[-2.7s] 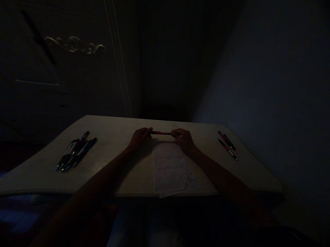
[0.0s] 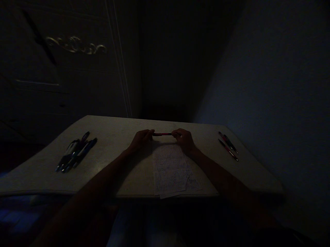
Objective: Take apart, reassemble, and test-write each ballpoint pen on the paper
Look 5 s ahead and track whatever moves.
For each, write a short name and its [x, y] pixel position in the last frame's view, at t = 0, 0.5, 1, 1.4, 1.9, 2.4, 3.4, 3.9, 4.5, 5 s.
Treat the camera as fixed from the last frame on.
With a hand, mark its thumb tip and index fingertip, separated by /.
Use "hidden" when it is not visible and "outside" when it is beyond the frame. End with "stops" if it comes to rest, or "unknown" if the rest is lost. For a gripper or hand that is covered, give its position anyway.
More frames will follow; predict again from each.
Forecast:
left hand: [154, 130]/[153, 139] [156, 136]/[156, 135] [155, 135]/[156, 136] [153, 134]/[153, 134] [149, 132]/[150, 132] [149, 134]/[150, 133] [150, 133]/[150, 133] [150, 134]/[150, 134] [154, 131]/[153, 135] [153, 130]/[151, 127]
right hand: [173, 133]/[171, 135] [172, 134]/[170, 136] [173, 137]/[170, 141] [174, 129]/[173, 129] [185, 133]/[186, 134] [183, 136]/[180, 135] [172, 135]/[171, 134] [172, 135]/[171, 135] [174, 133]/[173, 133] [174, 132]/[174, 132]

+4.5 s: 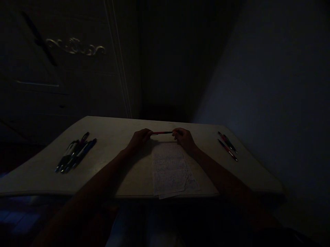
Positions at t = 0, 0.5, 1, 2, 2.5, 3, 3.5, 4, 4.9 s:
red ballpoint pen: [161, 132] [162, 131] [164, 131] [163, 133] [163, 134] [160, 133] [144, 138] [146, 136] [179, 132]
left hand: [153, 132]/[152, 135] [152, 130]/[151, 127] [154, 134]/[150, 126] [153, 135]/[152, 136] [153, 137]/[153, 135] [153, 128]/[151, 132] [132, 119]/[137, 124] [139, 121]/[140, 125] [152, 133]/[154, 130]
right hand: [173, 133]/[172, 133] [173, 132]/[173, 133] [174, 132]/[174, 132] [173, 134]/[173, 134] [174, 135]/[172, 135] [170, 137]/[169, 140] [167, 135]/[165, 138] [168, 134]/[165, 137] [165, 136]/[168, 135]

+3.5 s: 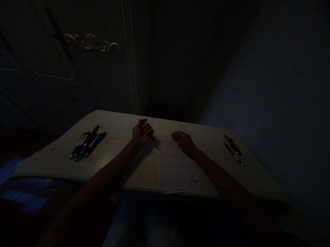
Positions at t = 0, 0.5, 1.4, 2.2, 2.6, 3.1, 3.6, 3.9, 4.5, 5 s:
red ballpoint pen: [151, 135] [152, 132] [185, 132] [177, 136] [178, 136] [178, 136] [180, 135] [180, 137] stops
left hand: [140, 115]/[145, 121] [146, 118]/[147, 121] [158, 131]/[160, 127] [158, 147]/[159, 140] [157, 146]/[159, 141] [156, 147]/[158, 141] [156, 146]/[158, 141] [157, 147]/[159, 143] stops
right hand: [173, 134]/[171, 136] [174, 133]/[171, 135] [171, 134]/[174, 134] [168, 139]/[169, 141] [167, 140]/[168, 142] [168, 140]/[169, 141] [170, 137]/[171, 139] [170, 138]/[170, 140] [169, 140]/[170, 142] [169, 141]/[170, 143]

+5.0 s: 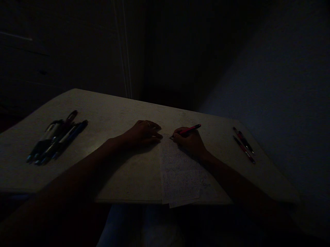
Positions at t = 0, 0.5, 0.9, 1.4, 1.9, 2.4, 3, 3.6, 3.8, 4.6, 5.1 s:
red ballpoint pen: [187, 131] [194, 126] [197, 124] [190, 130] [184, 137] [185, 138] [183, 140] [200, 125] [193, 134] [189, 141] [189, 143]
scribbled sheet of paper: [179, 168] [179, 168] [180, 165] [183, 162] [182, 163] [183, 158] [173, 140] [169, 133] stops
left hand: [159, 139]/[162, 138] [159, 139]/[162, 138] [159, 138]/[161, 136] [159, 138]/[161, 134] [159, 136]/[161, 134] [159, 134]/[160, 130] [157, 131]/[149, 120] [165, 143]/[165, 136] [163, 141]/[163, 136] [162, 146]/[161, 134] [162, 146]/[161, 134]
right hand: [174, 135]/[174, 137] [181, 128]/[181, 130] [185, 127]/[185, 130] [176, 133]/[175, 133] [170, 140]/[167, 139] [170, 145]/[170, 146] [168, 147]/[169, 146] [186, 126]/[188, 128] [178, 137]/[179, 138] [174, 147]/[174, 148] [175, 149]/[174, 151]

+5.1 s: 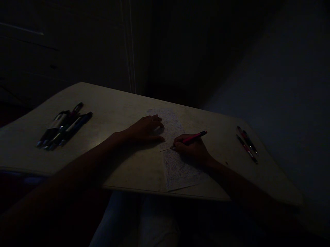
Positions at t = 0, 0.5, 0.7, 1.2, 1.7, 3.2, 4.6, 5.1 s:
red ballpoint pen: [190, 139] [191, 139] [192, 137] [194, 137] [192, 138] [195, 127] [233, 109] [233, 139]
left hand: [163, 140]/[163, 129] [162, 141]/[163, 129] [162, 141]/[163, 129] [162, 141]/[163, 130] [160, 141]/[162, 129] [158, 127]/[160, 120] [159, 124]/[157, 118] [156, 120]/[153, 116]
right hand: [175, 144]/[174, 145] [175, 144]/[175, 145] [176, 143]/[176, 143] [178, 141]/[177, 143] [176, 143]/[176, 145] [189, 123]/[185, 115] [229, 106]/[220, 110] [233, 142]/[235, 146]

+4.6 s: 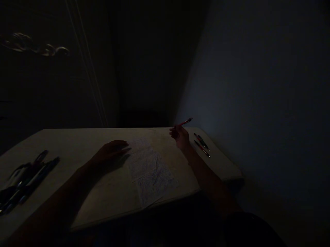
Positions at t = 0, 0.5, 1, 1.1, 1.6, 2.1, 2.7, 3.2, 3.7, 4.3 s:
red ballpoint pen: [181, 124] [193, 144] [197, 147] [196, 146] [199, 149] stops
dark blue ballpoint pen: [40, 178] [40, 178] [40, 178] [40, 178] [43, 175] [46, 171] [105, 143] [147, 131] [144, 137] [143, 135]
left hand: [128, 150]/[127, 145] [125, 148]/[124, 145] [102, 153]/[107, 152] [96, 161]/[102, 158] [40, 182]/[37, 176] [41, 178]/[40, 169] [103, 149]/[102, 148] [150, 132]/[150, 134] [146, 137]/[143, 138] [134, 131]/[133, 131]
right hand: [176, 124]/[175, 127] [193, 147]/[195, 150] [198, 148]/[199, 151] [195, 149]/[196, 149] [169, 150]/[171, 156] [158, 146]/[160, 151] [148, 141]/[152, 147] [151, 135]/[150, 140] [147, 143]/[148, 141] [150, 137]/[150, 140]

